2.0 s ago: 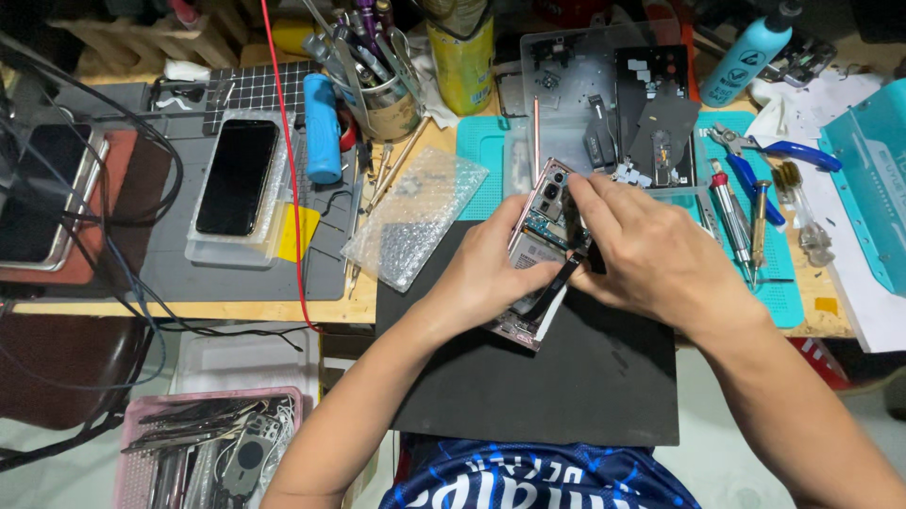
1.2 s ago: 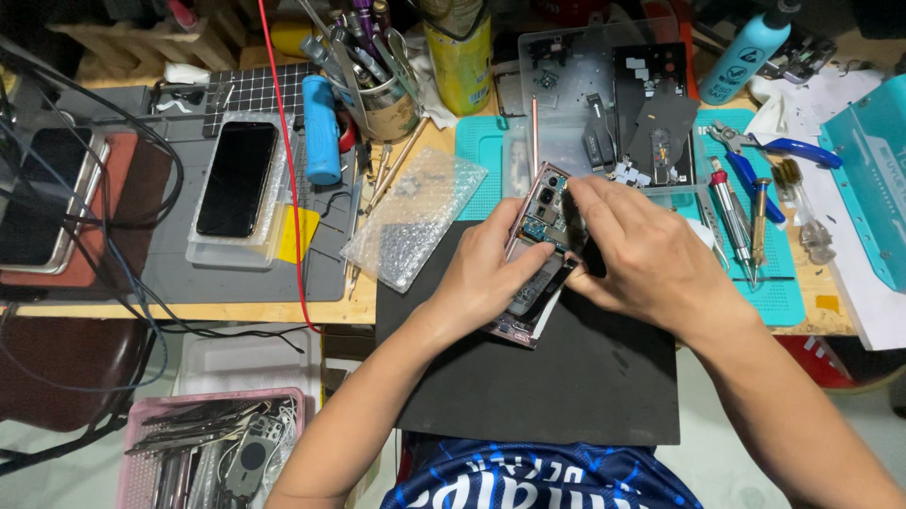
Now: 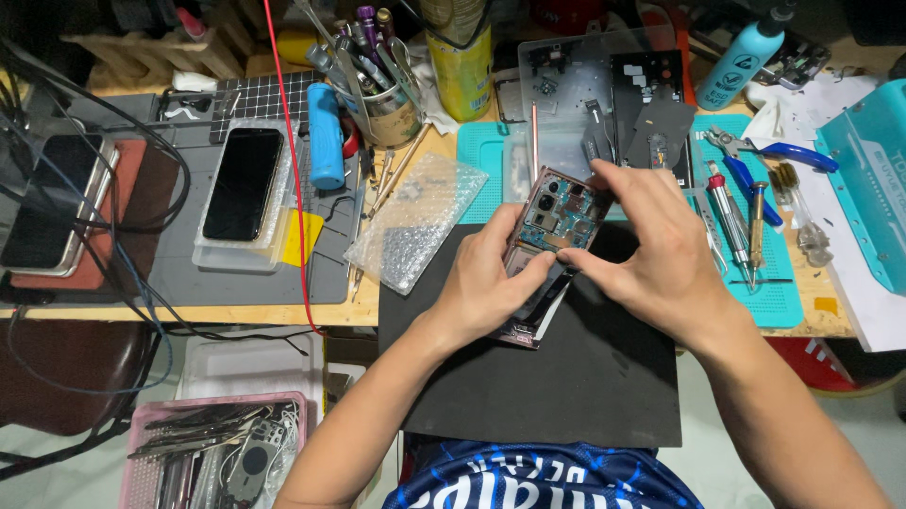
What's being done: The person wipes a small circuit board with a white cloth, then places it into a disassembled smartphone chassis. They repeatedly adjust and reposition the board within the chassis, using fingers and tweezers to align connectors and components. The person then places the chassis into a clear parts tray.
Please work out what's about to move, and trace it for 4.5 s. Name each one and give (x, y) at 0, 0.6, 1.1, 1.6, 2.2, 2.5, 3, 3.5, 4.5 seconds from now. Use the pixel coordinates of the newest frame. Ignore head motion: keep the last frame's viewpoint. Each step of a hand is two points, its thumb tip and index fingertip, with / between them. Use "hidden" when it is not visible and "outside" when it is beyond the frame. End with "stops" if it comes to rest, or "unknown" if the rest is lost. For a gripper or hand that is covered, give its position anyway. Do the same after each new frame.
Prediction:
open bronze smartphone chassis: (548, 260) (547, 259) (540, 249) (555, 250) (561, 254) (557, 252) (558, 248) (547, 244) (541, 240)
small blue circuit board with cameras: (565, 215) (563, 216) (544, 197) (559, 205) (568, 211) (564, 209) (564, 206) (552, 204) (541, 180)
left hand: (548, 258)/(535, 221) (549, 250)/(536, 228) (537, 233)/(534, 210) (551, 255)/(538, 212) (555, 261)/(544, 221) (551, 258)/(540, 219) (552, 254)/(541, 218) (539, 238)/(532, 224) (499, 208)/(556, 205)
right hand: (568, 253)/(598, 164) (570, 257)/(590, 164) (574, 258)/(598, 154) (563, 242)/(567, 214) (569, 241)/(563, 222) (562, 249)/(564, 216) (564, 237)/(565, 209) (568, 235)/(566, 213) (579, 239)/(576, 188)

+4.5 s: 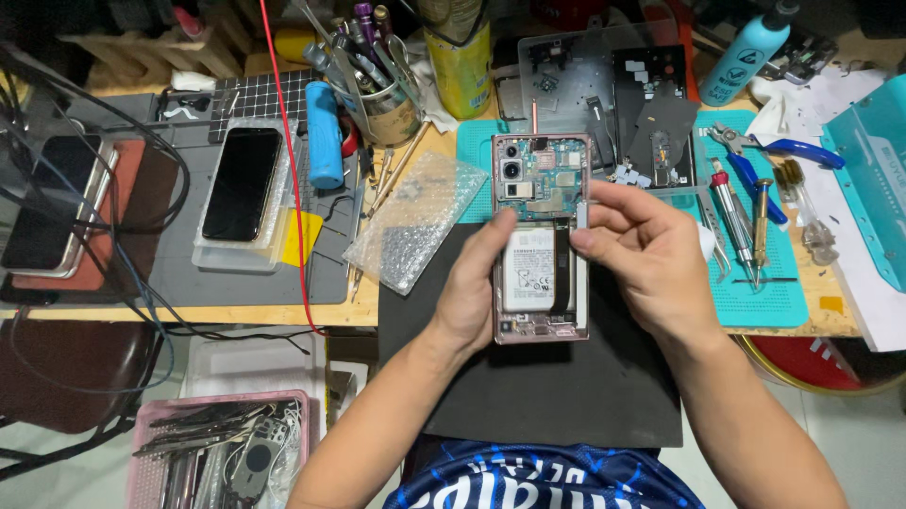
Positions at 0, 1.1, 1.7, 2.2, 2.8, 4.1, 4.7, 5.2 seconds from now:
open bronze smartphone chassis: (541, 239) (541, 255) (537, 258) (527, 261) (527, 259) (526, 269) (532, 253) (533, 254)
small blue circuit board with cameras: (541, 178) (543, 197) (544, 204) (546, 208) (546, 207) (545, 215) (543, 196) (538, 200)
left hand: (498, 207)/(556, 203) (474, 208)/(582, 203) (481, 208)/(577, 227) (489, 207)/(564, 242) (501, 211)/(564, 246) (518, 254)/(554, 217) (529, 227)/(537, 205) (525, 233)/(530, 216)
right hand: (579, 238)/(577, 187) (547, 269)/(582, 136) (550, 247)/(563, 140) (549, 249)/(562, 139) (541, 250)/(551, 142) (546, 259)/(548, 145) (577, 236)/(568, 208) (573, 257)/(569, 221)

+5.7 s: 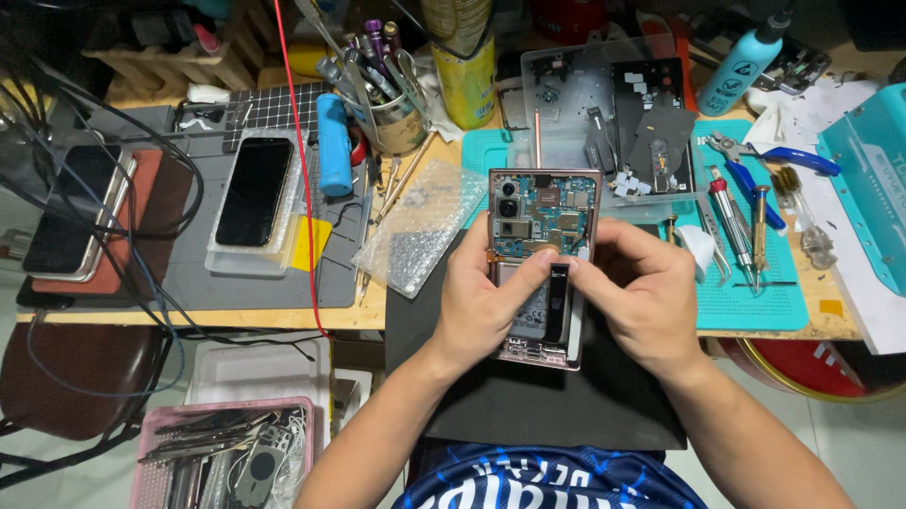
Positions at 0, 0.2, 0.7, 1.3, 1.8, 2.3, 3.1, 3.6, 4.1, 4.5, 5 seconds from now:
open bronze smartphone chassis: (541, 269) (541, 265) (540, 246) (547, 242) (548, 244) (549, 247) (539, 239) stops
small blue circuit board with cameras: (542, 215) (540, 211) (533, 199) (541, 208) (541, 211) (543, 216) (529, 198) (518, 197) (522, 200) stops
left hand: (549, 256)/(542, 223) (547, 256)/(540, 220) (545, 237)/(516, 191) (560, 218)/(527, 164) (567, 219)/(526, 168) (569, 221)/(528, 174) (553, 209)/(514, 153) (542, 238)/(495, 143) (545, 235)/(507, 150) (543, 237)/(507, 152) (539, 242)/(506, 155)
right hand: (569, 266)/(566, 241) (570, 260)/(566, 250) (569, 247)/(566, 244) (604, 217)/(590, 199) (591, 216)/(593, 199) (590, 221)/(593, 206) (588, 220)/(579, 191) (568, 245)/(559, 188) (572, 248)/(563, 192) (571, 249)/(560, 193) (567, 258)/(566, 187)

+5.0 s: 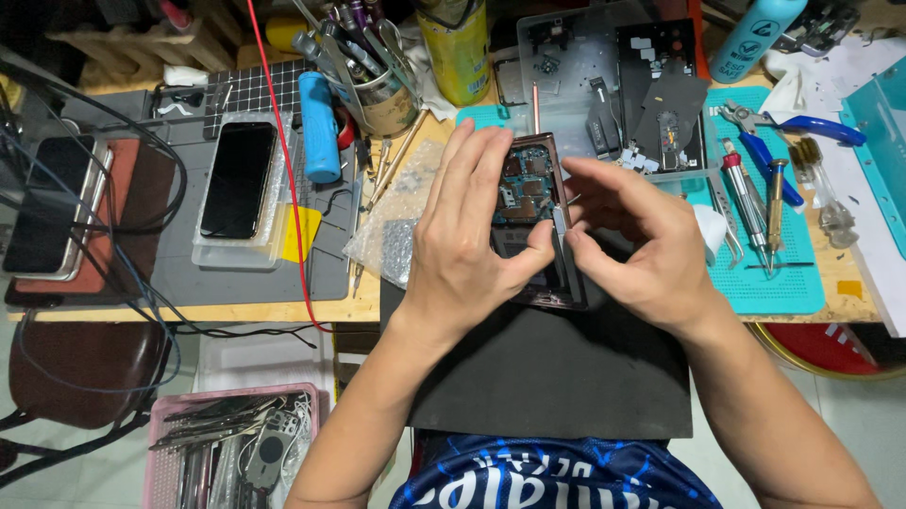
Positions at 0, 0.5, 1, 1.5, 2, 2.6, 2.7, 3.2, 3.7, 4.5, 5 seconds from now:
open bronze smartphone chassis: (532, 223) (525, 213) (533, 209) (530, 205) (526, 207) (529, 214) (530, 215) (544, 212) (550, 209) (545, 214) (541, 222)
small blue circuit board with cameras: (520, 185) (512, 176) (522, 167) (521, 164) (516, 167) (517, 177) (518, 178) (541, 177) (552, 167) (541, 173) (532, 180)
left hand: (539, 224)/(501, 131) (540, 211)/(496, 125) (546, 203)/(500, 116) (545, 199)/(496, 113) (542, 202)/(492, 114) (539, 210)/(498, 127) (540, 212)/(498, 128) (556, 211)/(531, 127) (565, 205)/(548, 117) (540, 214)/(529, 119) (535, 218)/(516, 133)
right hand: (569, 240)/(567, 164) (546, 251)/(581, 209) (543, 232)/(568, 204) (558, 239)/(570, 191) (564, 229)/(571, 223) (569, 214)/(565, 193) (571, 215)/(569, 195) (589, 179)/(578, 159) (597, 159)/(582, 143) (582, 169)/(574, 152) (572, 181)/(564, 165)

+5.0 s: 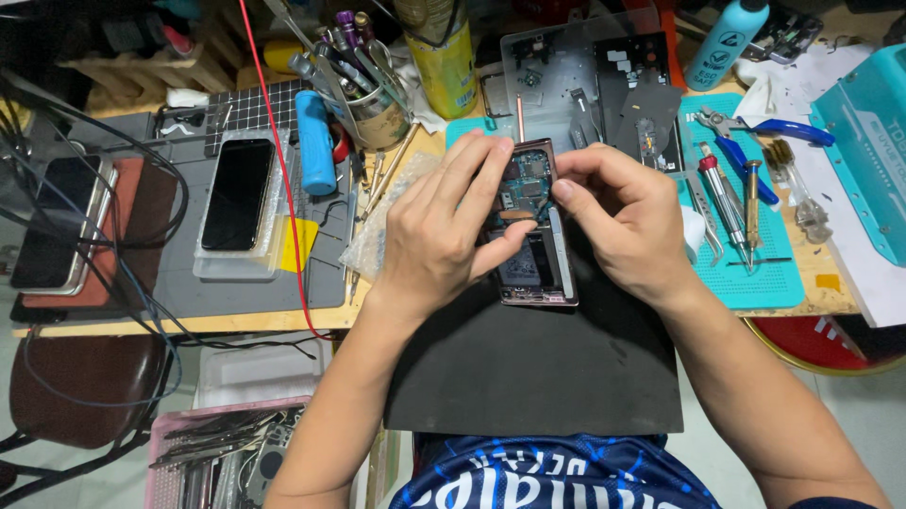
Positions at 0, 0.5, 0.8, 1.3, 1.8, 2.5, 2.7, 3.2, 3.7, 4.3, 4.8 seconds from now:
open bronze smartphone chassis: (529, 226) (530, 223) (531, 221) (534, 223) (531, 225) (530, 225) (530, 221) (530, 220) (528, 218) (527, 220) (547, 217)
left hand: (524, 223)/(501, 143) (528, 221)/(508, 138) (530, 224)/(511, 135) (532, 225)/(513, 138) (526, 229)/(507, 141) (527, 229)/(508, 154) (531, 223)/(513, 154) (534, 222)/(513, 152) (532, 223)/(505, 154) (526, 226)/(499, 161) (528, 218)/(507, 155)
right hand: (558, 187)/(551, 172) (561, 184)/(555, 172) (566, 181)/(558, 167) (559, 203)/(559, 167) (570, 197)/(561, 167) (571, 187)/(562, 164) (579, 180)/(569, 160) (579, 198)/(580, 150) (556, 206)/(568, 156) (543, 219)/(560, 166) (631, 190)/(636, 151)

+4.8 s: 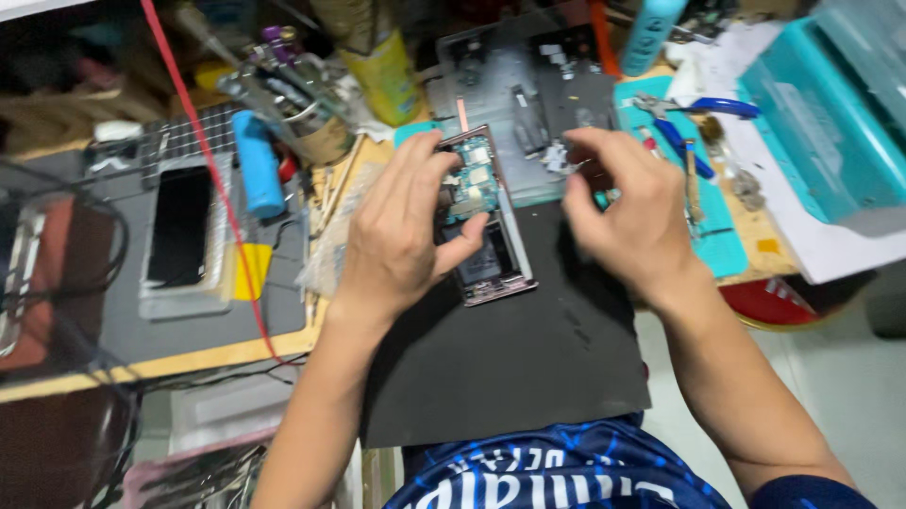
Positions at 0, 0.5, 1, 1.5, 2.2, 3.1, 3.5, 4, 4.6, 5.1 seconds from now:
small blue circuit board with cameras: (466, 180) (497, 168) (485, 168) (471, 172) (463, 175) stops
metal tweezers: (642, 189) (641, 179) (690, 114) (609, 154) (575, 185) (566, 202) (564, 207) (565, 209) (571, 208) (651, 130)
left hand: (479, 217)/(448, 157) (507, 201)/(490, 135) (496, 200)/(473, 137) (481, 206)/(457, 149) (476, 201)/(447, 148) stops
right hand: (575, 178)/(575, 140) (643, 195)/(660, 185) (682, 141)/(685, 123) (593, 169)/(588, 158) (548, 177)/(562, 186) (540, 195)/(555, 204) (539, 199)/(556, 205) (540, 201)/(557, 206) (545, 199)/(563, 208) (627, 149)/(651, 154)

